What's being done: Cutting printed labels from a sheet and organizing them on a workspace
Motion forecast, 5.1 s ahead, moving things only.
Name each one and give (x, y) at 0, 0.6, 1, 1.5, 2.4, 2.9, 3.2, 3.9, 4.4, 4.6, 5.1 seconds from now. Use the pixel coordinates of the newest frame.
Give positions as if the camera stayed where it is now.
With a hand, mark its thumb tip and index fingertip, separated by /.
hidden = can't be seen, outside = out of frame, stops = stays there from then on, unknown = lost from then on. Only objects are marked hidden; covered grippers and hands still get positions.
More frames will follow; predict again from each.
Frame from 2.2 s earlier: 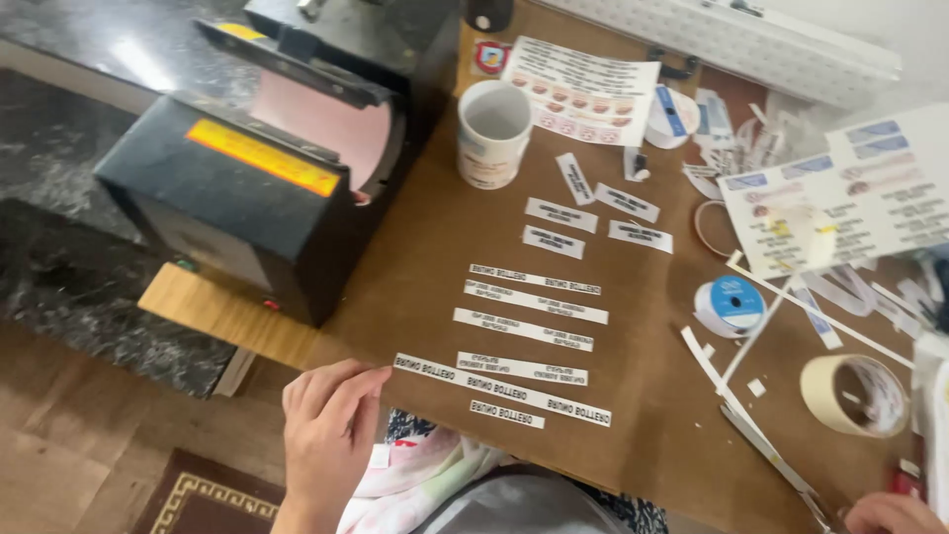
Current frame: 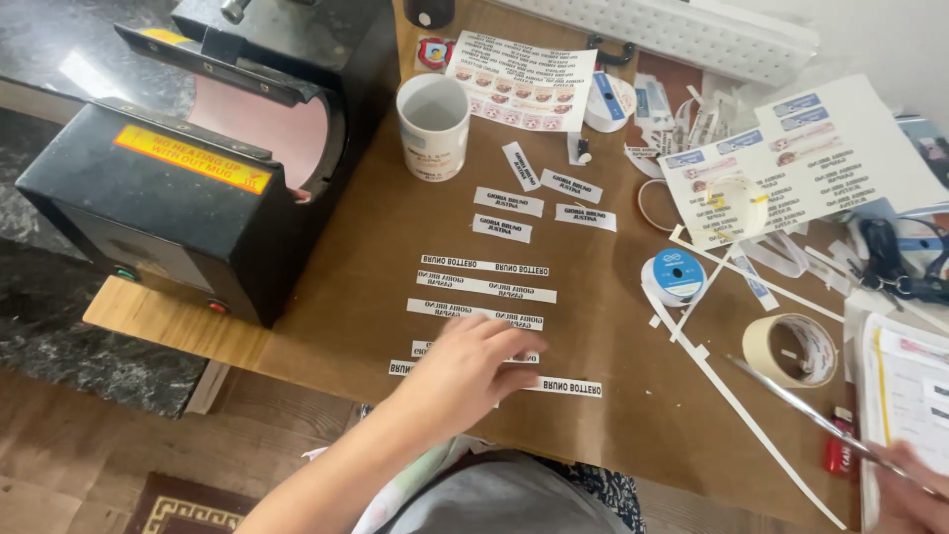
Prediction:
metal scissors: (838, 433) (606, 367) (618, 464) (609, 465) (582, 443) (576, 440) (577, 441) (586, 445) (693, 417) (698, 415) (670, 382)
long BRUNO BOTTERO label strip: (495, 380) (495, 380) (498, 378) (493, 378) (518, 388) (520, 390) (509, 395) (507, 397) (425, 374) (414, 376) (374, 366)
left hand: (539, 385)/(541, 352) (603, 384)/(574, 397) (520, 387)/(510, 366) (527, 380)/(518, 376) (542, 371)/(530, 344) (546, 375)/(532, 349) (548, 376)/(533, 350) (540, 383)/(528, 357) (443, 375)/(440, 352) (438, 374)/(433, 351) (423, 384)/(423, 357)
right hand: (885, 457)/(883, 450) (603, 428)/(612, 410) (640, 520)/outside (612, 527)/outside (592, 505)/(594, 519) (581, 502)/(594, 518) (577, 502)/(588, 519) (582, 508)/(589, 511) (696, 454)/(740, 476) (702, 456)/(746, 472) (562, 425)/(564, 400)

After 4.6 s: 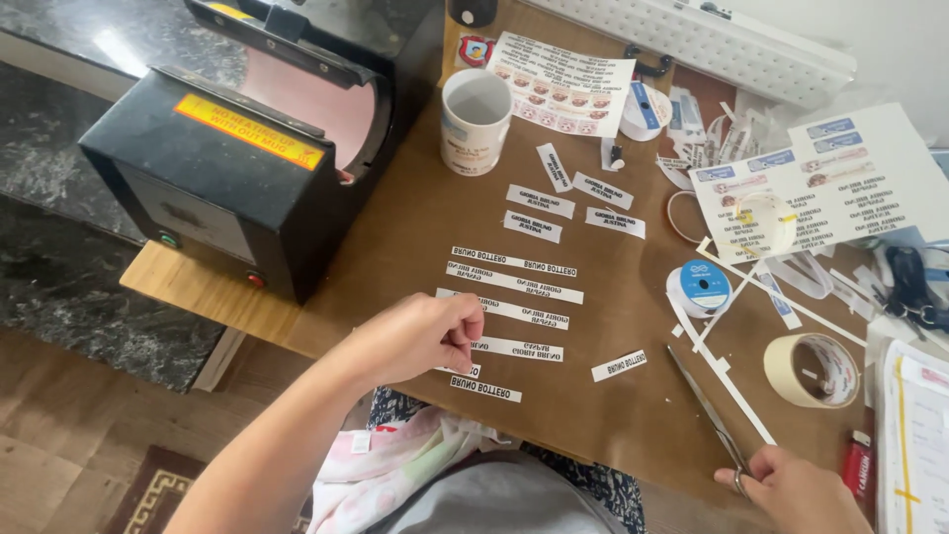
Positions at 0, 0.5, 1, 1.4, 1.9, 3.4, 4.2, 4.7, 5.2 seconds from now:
metal scissors: (719, 427) (718, 386) stops
masking tape roll: (811, 371) (811, 371) (811, 371) (811, 371) (808, 364) (631, 395) (612, 416) (614, 457) (619, 485)
long BRUNO BOTTERO label strip: (445, 366) (407, 353) (398, 361) (395, 372) (387, 369) (401, 369) stops
short BRUNO BOTTERO label: (485, 389) (485, 389) (514, 388) stops
left hand: (466, 366)/(464, 344) (451, 375)/(452, 348) (448, 379)/(448, 351) (454, 375)/(448, 350) (484, 391)/(472, 377) (642, 446)/(610, 428) (653, 474)/(623, 386) (639, 486)/(653, 364) (638, 454)/(602, 458)
right hand: (717, 471)/(759, 490) (585, 427)/(588, 402) (526, 444)/(530, 389) (522, 447)/(526, 384) (765, 393)/(790, 384) (675, 394)/(670, 391) (673, 396)/(670, 406) (641, 414)/(643, 429) (631, 433)/(652, 450)

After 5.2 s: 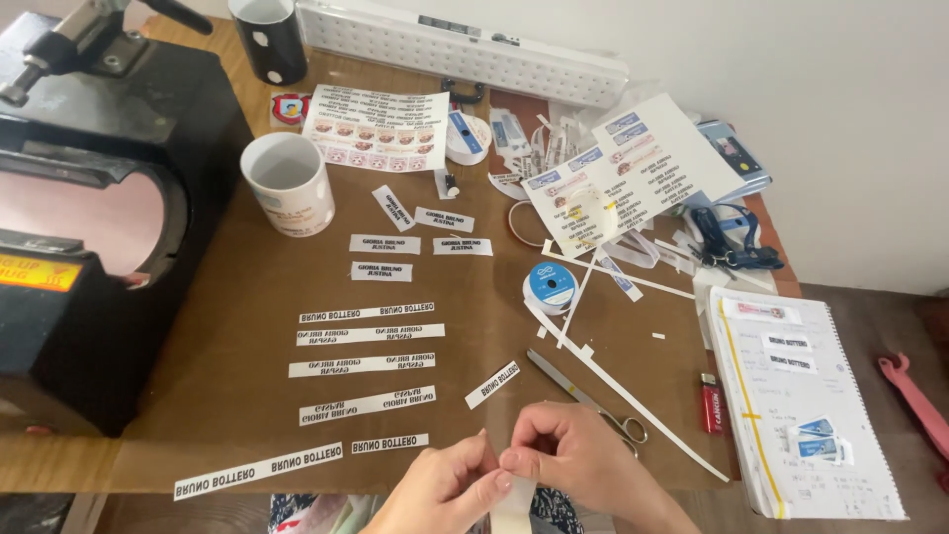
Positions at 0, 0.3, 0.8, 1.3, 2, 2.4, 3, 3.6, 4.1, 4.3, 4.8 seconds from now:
metal scissors: (590, 405) (591, 402) (614, 437) (653, 453) (605, 519) (585, 511) (583, 507) (676, 439) (636, 382) stops
masking tape roll: (501, 513) (498, 509) (492, 514) outside outside (478, 531) (475, 526) (486, 524) (503, 527) (514, 521) (519, 485)
small piece of masking tape: hidden hidden hidden hidden hidden hidden (505, 476) (518, 461) (531, 459) (542, 461) (586, 459)
left hand: (512, 475)/(483, 489) (504, 471)/(481, 491) (509, 474)/(488, 494) (501, 476)/(493, 494) (492, 472)/(478, 493) (490, 469)/(474, 492) (488, 467)/(472, 490) (499, 455)/(488, 479) (514, 457)/(502, 488) (523, 460)/(509, 485) (529, 477)/(531, 476)
right hand: (500, 457)/(524, 467) (612, 424)/(620, 421) (642, 489)/(667, 482) (673, 499)/(685, 490) outside/(668, 522) outside/(654, 510) outside/(665, 496) (684, 470)/(730, 470) (647, 423)/(663, 425) (585, 463)/(565, 417) (599, 451)/(577, 446)

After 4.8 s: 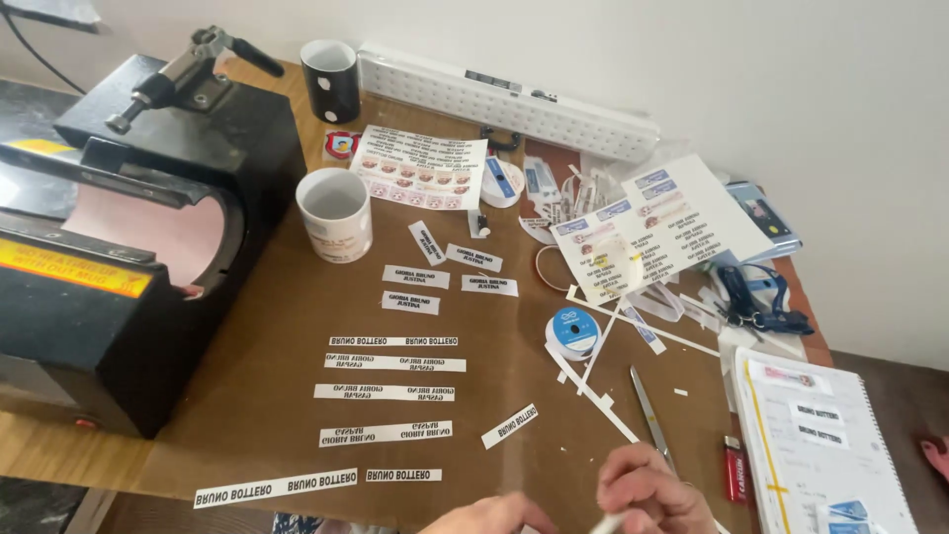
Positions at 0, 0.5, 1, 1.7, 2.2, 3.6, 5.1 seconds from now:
masking tape roll: outside (538, 517) (672, 376) (660, 380) stops
long BRUNO BOTTERO label strip: (276, 488) (276, 488) (276, 488) (264, 507) (237, 525) (266, 513) (265, 500)
small piece of masking tape: (607, 524) (625, 448) (636, 400) (391, 526) (348, 508) (352, 494) (351, 493)
left hand: outside (546, 509)/(536, 456) outside outside/(308, 505) outside/(280, 522) (301, 530)/(306, 510) (300, 517)/(334, 490)
right hand: (621, 516)/(597, 509) outside (651, 399)/(657, 393) (395, 513)/(417, 492) (347, 492)/(366, 479) (345, 482)/(366, 468) (345, 479)/(366, 467)

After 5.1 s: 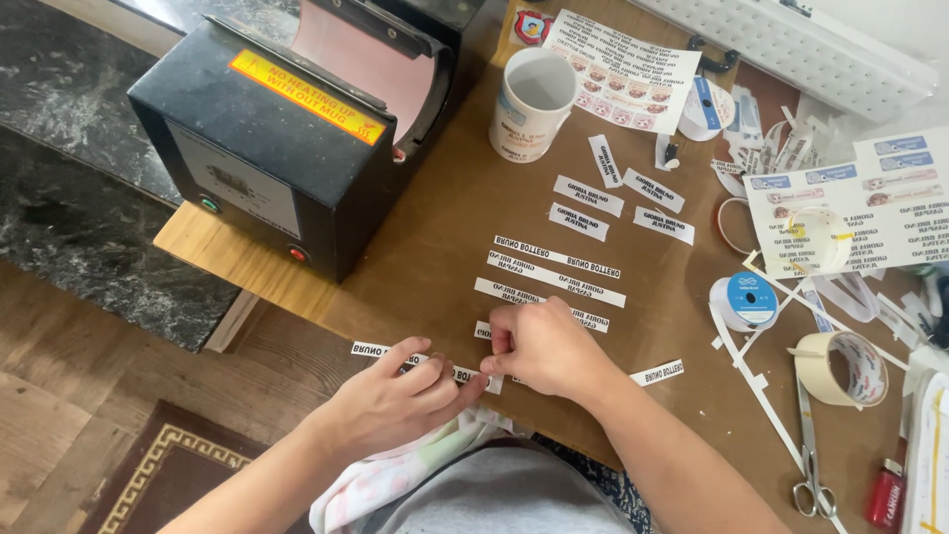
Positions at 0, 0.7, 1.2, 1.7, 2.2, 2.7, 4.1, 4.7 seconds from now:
short BRUNO BOTTERO label: (538, 388) (538, 388) (550, 405) (572, 435) (540, 402) (527, 404) (540, 391) (571, 390)
left hand: (451, 387)/(486, 374) (447, 384)/(479, 376) (446, 392)/(479, 377) (457, 442)/(477, 366) (475, 408)/(468, 392) (496, 397)/(500, 414) (475, 433)/(460, 431) (476, 445)/(462, 438)
right hand: (487, 367)/(511, 362) (523, 370)/(551, 373) (545, 446)/(555, 404) (570, 442)/(577, 440) (549, 414)/(544, 406) (527, 421)/(533, 403) (548, 407)/(561, 381) (581, 405)/(589, 391)

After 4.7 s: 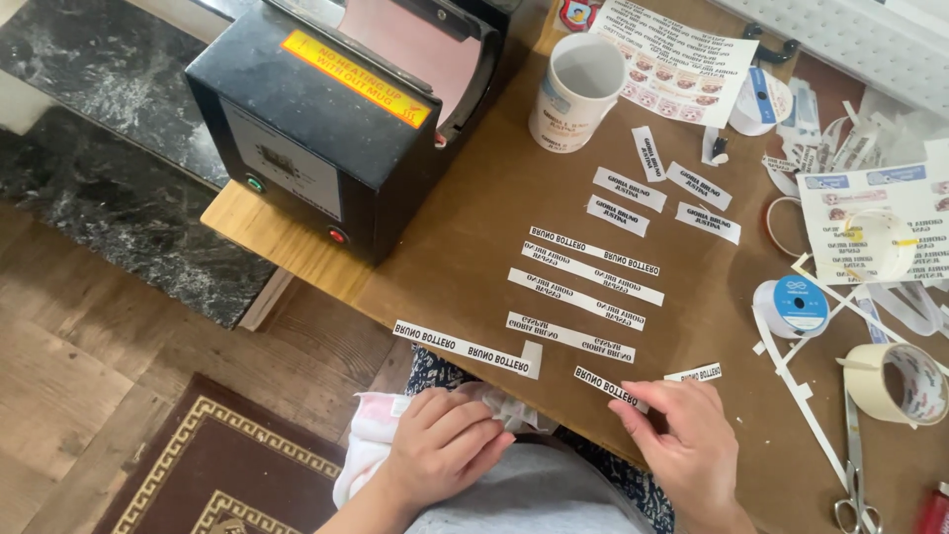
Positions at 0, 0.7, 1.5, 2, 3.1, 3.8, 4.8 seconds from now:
long BRUNO BOTTERO label strip: (464, 349) (468, 347) (467, 369) (480, 379) (445, 330) stops
short BRUNO BOTTERO label: (611, 389) (624, 417) (643, 406) (661, 396) (661, 396) (661, 396) (574, 373)
short BRUNO BOTTERO label: (695, 375) (695, 375) (695, 375) (695, 375) (695, 375) (694, 375) (643, 397)
small piece of masking tape: (531, 357) (539, 357) (532, 394) (552, 408) (649, 425) (735, 388) (719, 400)
left hand: (511, 437)/(497, 429) (516, 404)/(505, 358) (488, 391)/(494, 381) (497, 388)/(512, 382) (474, 338)/(491, 322) (588, 459)/(596, 415) (568, 452)/(574, 402)
right hand: (617, 404)/(626, 391) (624, 433)/(629, 419) (574, 417)/(581, 378) (545, 407)/(548, 417) (638, 460)/(651, 407) (718, 421)/(712, 382) (705, 434)/(684, 387)

